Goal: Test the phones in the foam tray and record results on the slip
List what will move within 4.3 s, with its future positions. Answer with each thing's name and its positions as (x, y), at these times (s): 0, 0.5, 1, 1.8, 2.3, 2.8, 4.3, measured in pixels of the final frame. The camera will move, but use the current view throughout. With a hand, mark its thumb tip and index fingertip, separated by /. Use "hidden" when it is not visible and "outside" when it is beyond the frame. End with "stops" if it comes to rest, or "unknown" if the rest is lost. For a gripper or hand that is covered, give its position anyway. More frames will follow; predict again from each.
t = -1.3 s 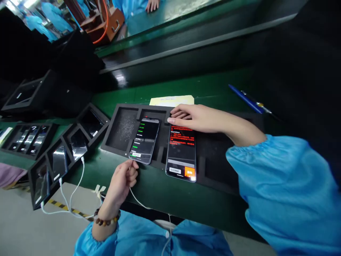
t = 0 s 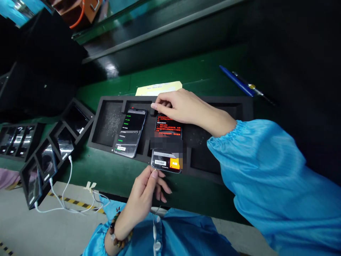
white earphone cable with plug: (159, 206) (157, 207) (150, 200) (153, 200) (155, 203) (144, 202) (146, 202)
left hand: (158, 170)/(162, 178) (158, 166)/(171, 176) (163, 168)/(169, 180) (165, 173)/(163, 181) (163, 172)/(169, 186) (150, 167)/(152, 180) (150, 169)/(160, 175)
right hand: (152, 106)/(158, 110) (151, 108)/(159, 110) (149, 107)/(162, 114) (149, 113)/(158, 114) (150, 111)/(159, 114) (151, 112)/(161, 115) (159, 128)/(163, 116)

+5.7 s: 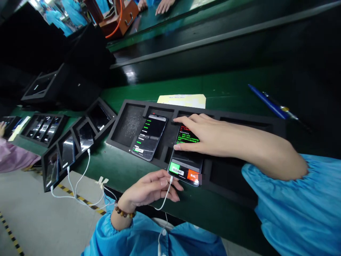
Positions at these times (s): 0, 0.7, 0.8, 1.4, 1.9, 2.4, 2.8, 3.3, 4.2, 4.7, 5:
right hand: (174, 145)/(174, 120) (173, 151)/(170, 123) (173, 153)/(170, 125) (171, 160)/(168, 129) (172, 161)/(168, 131) (171, 161)/(168, 132) (180, 130)/(176, 121) (199, 109)/(199, 110) (202, 102)/(205, 110) stops

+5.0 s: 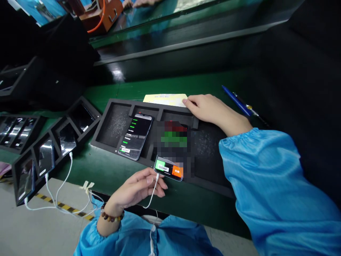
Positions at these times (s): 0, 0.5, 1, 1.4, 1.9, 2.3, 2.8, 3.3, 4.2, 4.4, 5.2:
white earphone cable with plug: (149, 206) (148, 205) (148, 206) (148, 206) (148, 205) (149, 205) (151, 207) (156, 215) (144, 204) (144, 203) (163, 224)
left hand: (153, 179)/(162, 179) (154, 179)/(162, 179) (153, 178)/(161, 179) (153, 179)/(161, 180) (155, 179)/(160, 182) (161, 176)/(158, 184) (160, 174)/(160, 192) (159, 185)/(156, 197) (157, 175)/(158, 188) (157, 174)/(160, 185) (164, 171)/(159, 182)
right hand: (184, 102)/(186, 108) (184, 102)/(186, 108) (184, 102)/(187, 109) (184, 102)/(187, 109) (184, 102)/(187, 110) (183, 102)/(187, 109) (163, 120)/(175, 127) (163, 120)/(176, 130) (163, 121)/(178, 130) (164, 124)/(177, 129) (165, 128)/(170, 118)

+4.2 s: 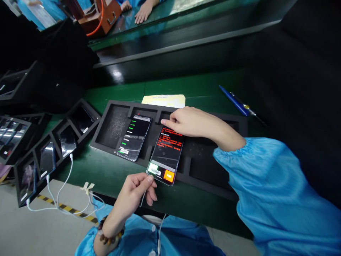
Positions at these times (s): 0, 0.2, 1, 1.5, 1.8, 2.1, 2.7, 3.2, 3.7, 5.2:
white earphone cable with plug: (142, 204) (143, 204) (161, 224) (161, 223) (161, 222) (160, 222) (161, 222) (158, 219) (156, 220) (155, 220)
left hand: (156, 176)/(156, 189) (156, 175)/(159, 185) (162, 171)/(158, 183) (159, 173)/(161, 183) (160, 173)/(161, 182) (160, 175)/(161, 183) (160, 177)/(161, 186) (160, 178)/(161, 188) (161, 180)/(158, 191) (160, 182)/(157, 193)
right hand: (162, 122)/(177, 130) (162, 125)/(176, 130) (164, 129)/(168, 119) (162, 155)/(160, 119) (161, 150)/(161, 116) (175, 104)/(181, 106) (174, 107)/(182, 114) stops

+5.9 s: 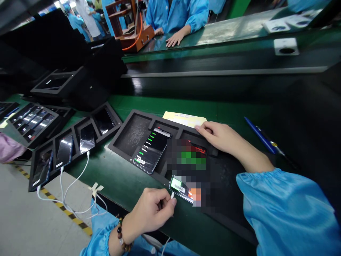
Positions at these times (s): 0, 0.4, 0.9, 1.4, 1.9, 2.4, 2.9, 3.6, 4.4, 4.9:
white earphone cable with plug: (166, 242) (166, 243) (166, 243) (166, 243) (167, 243) (166, 243) (166, 244) (170, 243) (172, 246) (166, 227)
left hand: (174, 201)/(167, 213) (176, 202)/(166, 212) (175, 198)/(170, 216) (175, 196)/(172, 214) (175, 194)/(171, 214) (174, 193)/(173, 211) (173, 193)/(176, 210) (175, 195)/(175, 209) (181, 193)/(181, 206) (188, 203)/(180, 179)
right hand: (195, 128)/(206, 136) (195, 128)/(206, 136) (195, 128)/(205, 137) (195, 128)/(206, 136) (195, 128)/(206, 136) (195, 128)/(207, 136) (194, 128)/(206, 136) (192, 141)/(195, 134) stops

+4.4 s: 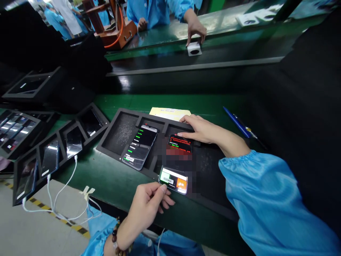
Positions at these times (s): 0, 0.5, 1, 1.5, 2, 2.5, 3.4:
white earphone cable with plug: (161, 235) (155, 219) (155, 219) (158, 213) (156, 210) (160, 197) (160, 197)
left hand: (167, 185)/(170, 198) (174, 193)/(167, 172) (173, 203)/(166, 171) (163, 187)/(162, 189) (160, 180)/(155, 193) (134, 152)/(133, 144) (138, 123)/(135, 124)

